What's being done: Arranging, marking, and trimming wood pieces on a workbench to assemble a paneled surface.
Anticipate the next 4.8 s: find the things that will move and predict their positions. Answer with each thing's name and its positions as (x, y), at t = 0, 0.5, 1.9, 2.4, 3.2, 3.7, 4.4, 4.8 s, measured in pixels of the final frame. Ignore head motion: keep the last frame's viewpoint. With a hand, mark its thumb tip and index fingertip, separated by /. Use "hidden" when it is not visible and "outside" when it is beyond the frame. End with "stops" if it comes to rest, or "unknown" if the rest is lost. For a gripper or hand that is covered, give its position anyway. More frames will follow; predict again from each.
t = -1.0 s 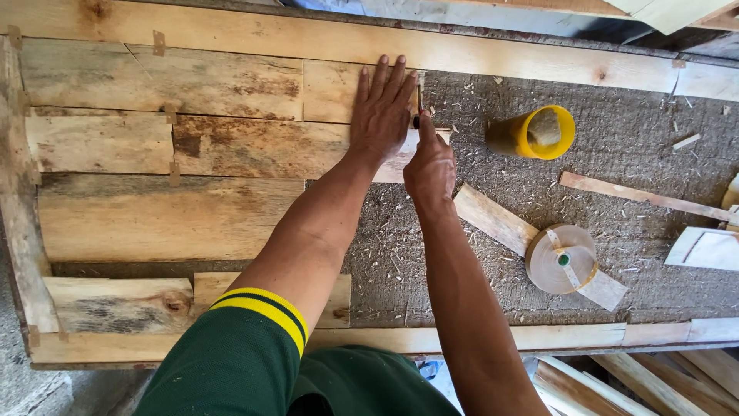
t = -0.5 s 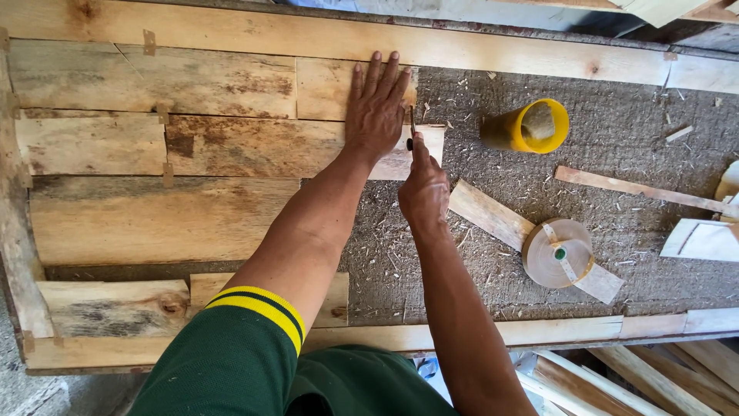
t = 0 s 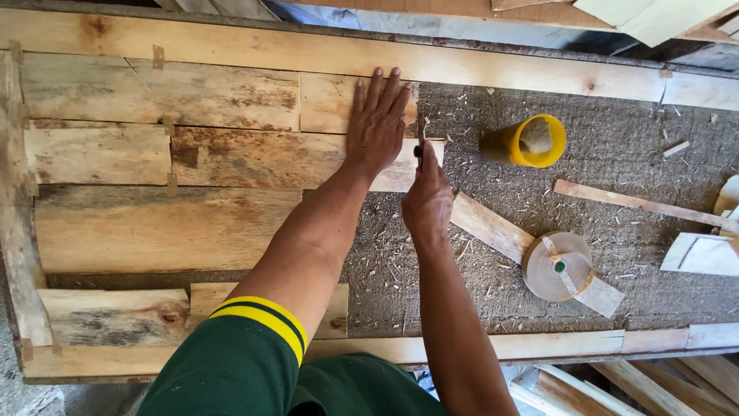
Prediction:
red and black utility knife: (420, 146) (416, 114) (417, 151) (418, 114) (417, 113) (417, 108) (410, 134) (414, 140)
right hand: (426, 174)/(427, 143) (425, 149)/(425, 109) (425, 174)/(419, 153) (426, 135)/(426, 112) (425, 135)/(426, 109) (429, 128)/(422, 107) (421, 143)/(415, 126) (422, 161)/(419, 139)

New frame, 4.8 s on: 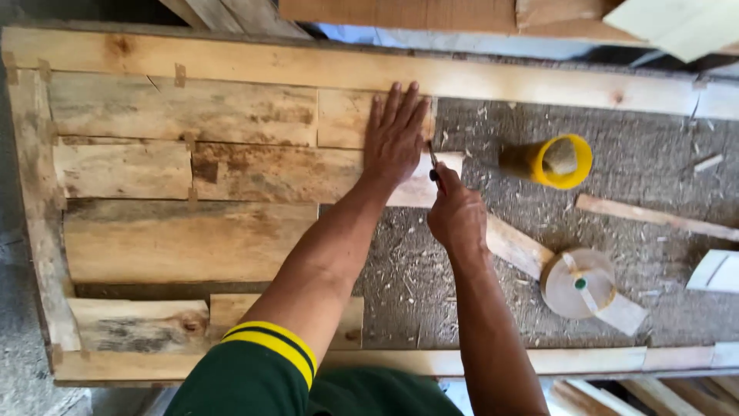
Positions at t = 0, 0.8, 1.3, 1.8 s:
red and black utility knife: (435, 170) (435, 140) (434, 140) (432, 148)
right hand: (443, 190)/(439, 168) (443, 158)/(446, 133) (442, 162)/(443, 135) (446, 162)/(436, 145)

